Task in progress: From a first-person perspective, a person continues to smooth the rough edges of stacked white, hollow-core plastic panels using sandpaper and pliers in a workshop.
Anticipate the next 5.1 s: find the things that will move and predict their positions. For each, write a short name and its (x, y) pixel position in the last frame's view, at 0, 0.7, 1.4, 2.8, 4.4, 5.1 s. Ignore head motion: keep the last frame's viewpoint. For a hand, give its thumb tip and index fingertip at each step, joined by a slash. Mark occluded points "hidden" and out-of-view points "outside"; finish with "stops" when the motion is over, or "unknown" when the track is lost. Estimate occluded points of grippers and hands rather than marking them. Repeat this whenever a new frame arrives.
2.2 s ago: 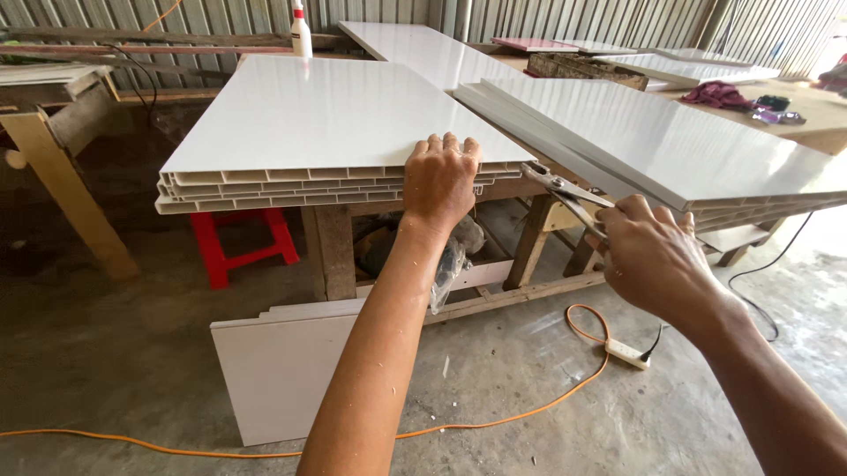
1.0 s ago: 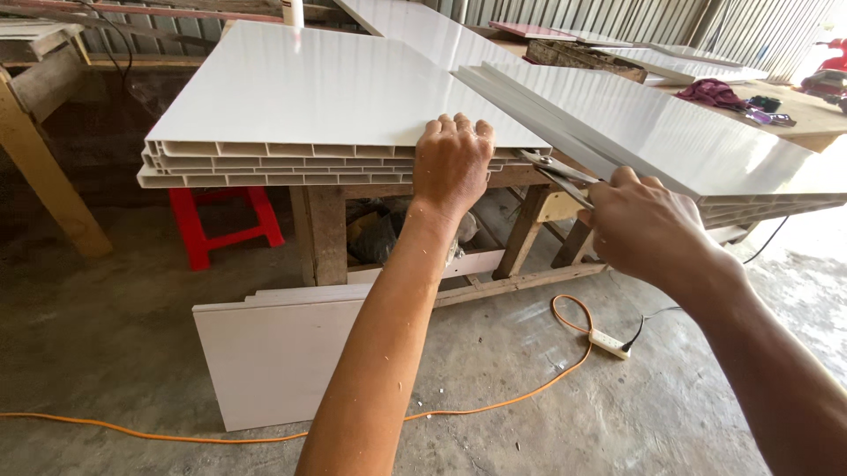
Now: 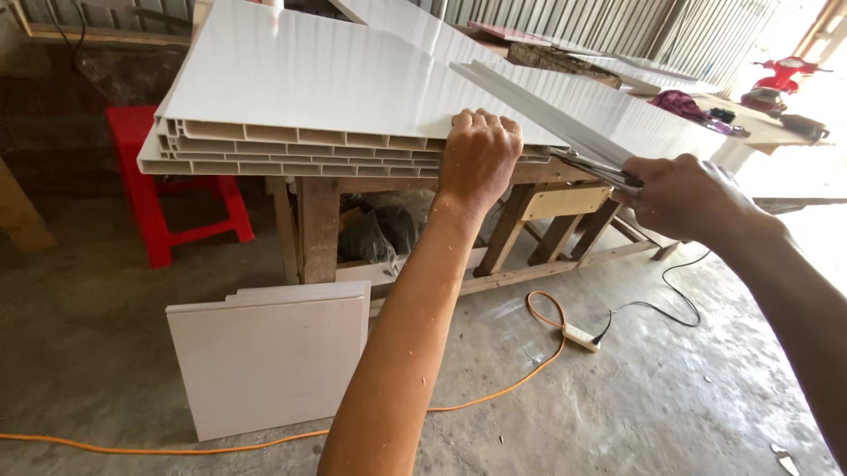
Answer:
metal slip-joint pliers: (602, 172) (596, 169) (592, 174) hidden (421, 406) (383, 387)
left hand: (496, 138)/(498, 131) (504, 140)/(504, 131) (503, 145)/(511, 129) (515, 169)/(546, 136) (530, 178)/(559, 162) (391, 381)/(395, 360)
right hand: (624, 206)/(637, 204) (638, 214)/(645, 193) (635, 227)/(632, 196) (601, 214)/(599, 192) (400, 453)/(413, 417) outside/(381, 464)

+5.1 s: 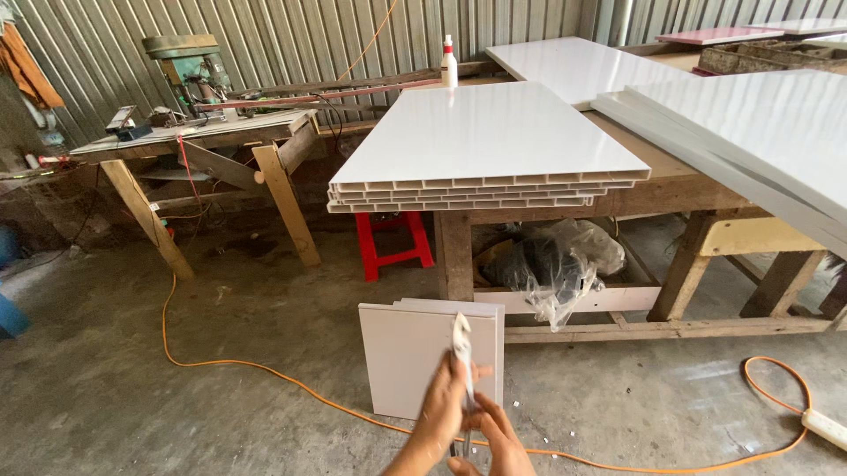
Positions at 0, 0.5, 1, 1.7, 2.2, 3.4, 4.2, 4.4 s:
metal slip-joint pliers: (463, 373) (455, 233) (404, 205) (376, 200) hidden hidden hidden hidden
left hand: (461, 364)/(475, 353) (341, 229)/(323, 165) (365, 202)/(360, 178) (378, 202)/(365, 179) (369, 195)/(365, 180) (362, 188)/(360, 200) (325, 236)/(334, 225) (348, 189)/(350, 174)
right hand: (452, 464)/(459, 438) (488, 287)/(480, 286) (456, 231)/(463, 247) (394, 227)/(420, 233) (343, 215)/(376, 226) (328, 196)/(330, 215) (330, 261)/(351, 251) (369, 250)/(389, 244)

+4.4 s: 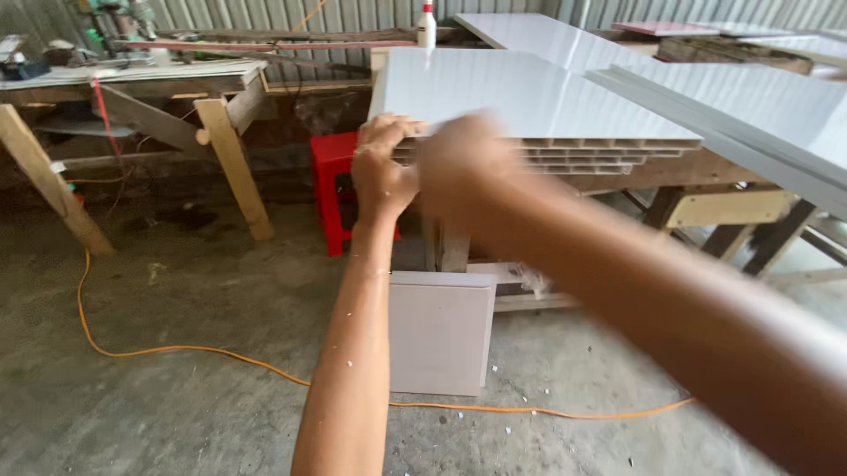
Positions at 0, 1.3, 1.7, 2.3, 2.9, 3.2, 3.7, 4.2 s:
metal slip-joint pliers: hidden (654, 183) (632, 195) (644, 215) (647, 184) (660, 178) (695, 214) (630, 171)
left hand: (401, 141)/(400, 123) (482, 167)/(466, 114) (438, 209)/(433, 151) (522, 218)/(527, 148) (527, 219)/(557, 150) (530, 209)/(555, 146) (567, 209)/(555, 149) (540, 160)/(534, 131)
right hand: (445, 208)/(469, 202) (694, 226)/(727, 242) (669, 235)/(698, 245) (683, 256)/(710, 259) (705, 228)/(720, 219) (711, 226)/(731, 205) (732, 257)/(761, 245) (682, 225)/(690, 200)

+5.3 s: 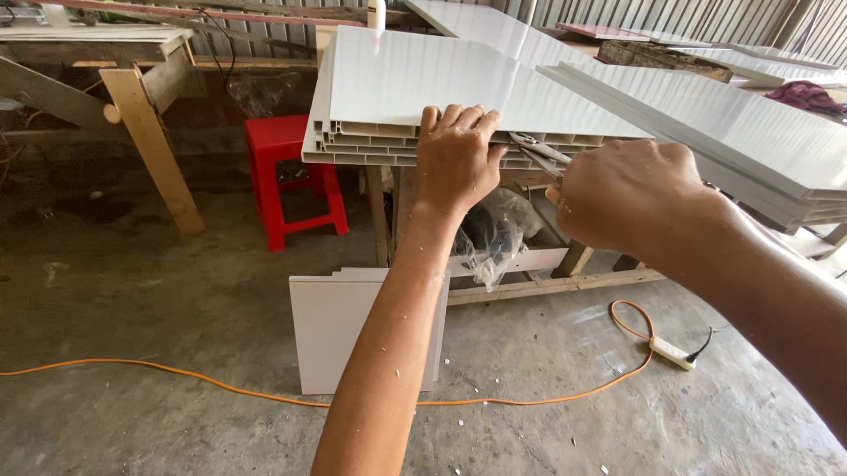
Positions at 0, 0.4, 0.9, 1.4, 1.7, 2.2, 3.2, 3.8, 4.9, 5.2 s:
metal slip-joint pliers: (543, 155) (536, 158) (565, 156) (536, 149) (516, 144) (553, 158) hidden (575, 152) (538, 304) (500, 322)
right hand: (568, 196)/(601, 225) (512, 214)/(585, 221) (581, 191)/(606, 180) (593, 209)/(628, 247) (564, 195)/(626, 232) (597, 202)/(590, 213) (494, 190)/(512, 203) (609, 184)/(654, 190) (562, 338)/(548, 368) (509, 345)/(491, 361)

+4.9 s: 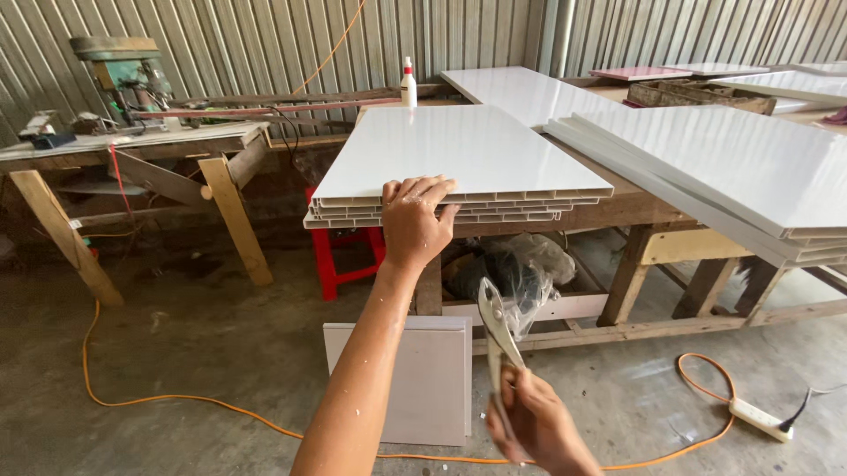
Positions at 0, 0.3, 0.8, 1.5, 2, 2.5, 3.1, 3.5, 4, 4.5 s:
metal slip-joint pliers: (500, 346) (475, 364) (477, 254) (489, 225) (496, 224) (492, 242) (465, 215) (466, 215) (474, 215) (479, 210)
left hand: (460, 206)/(458, 189) (458, 207)/(456, 188) (458, 213)/(457, 190) (462, 203)/(458, 187) (467, 213)/(462, 186) (486, 207)/(499, 197) (465, 197)/(472, 153) (457, 197)/(466, 190) (458, 198)/(466, 193) (462, 194)/(463, 206)
right hand: (520, 380)/(512, 411) (482, 387)/(466, 403) (506, 269)/(456, 269) (513, 211)/(482, 224) (521, 213)/(490, 233) (471, 211)/(486, 252) (482, 250)/(493, 193) (502, 252)/(516, 270) (474, 241)/(535, 271) (500, 240)/(513, 199)

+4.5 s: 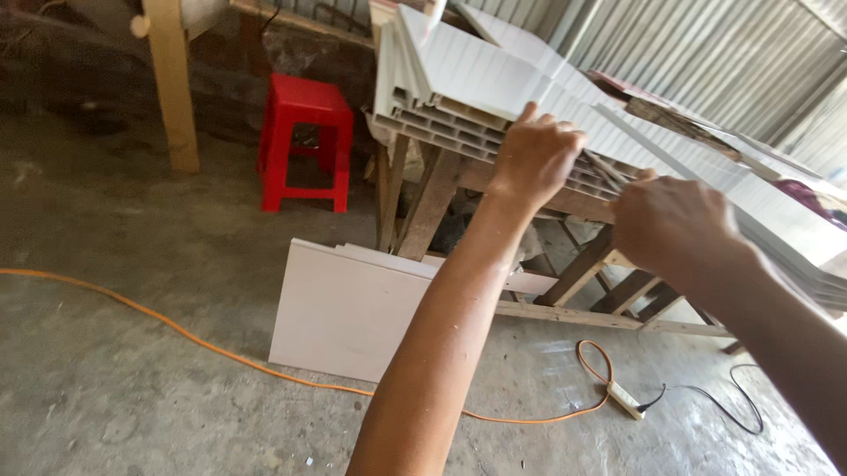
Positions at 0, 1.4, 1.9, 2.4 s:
left hand: (581, 147)/(575, 161) (563, 147)/(583, 141) (566, 148)/(590, 143) (576, 161)/(591, 146)
right hand: (634, 211)/(647, 172) (656, 229)/(651, 207) (637, 235)/(637, 209) (586, 241)/(587, 205)

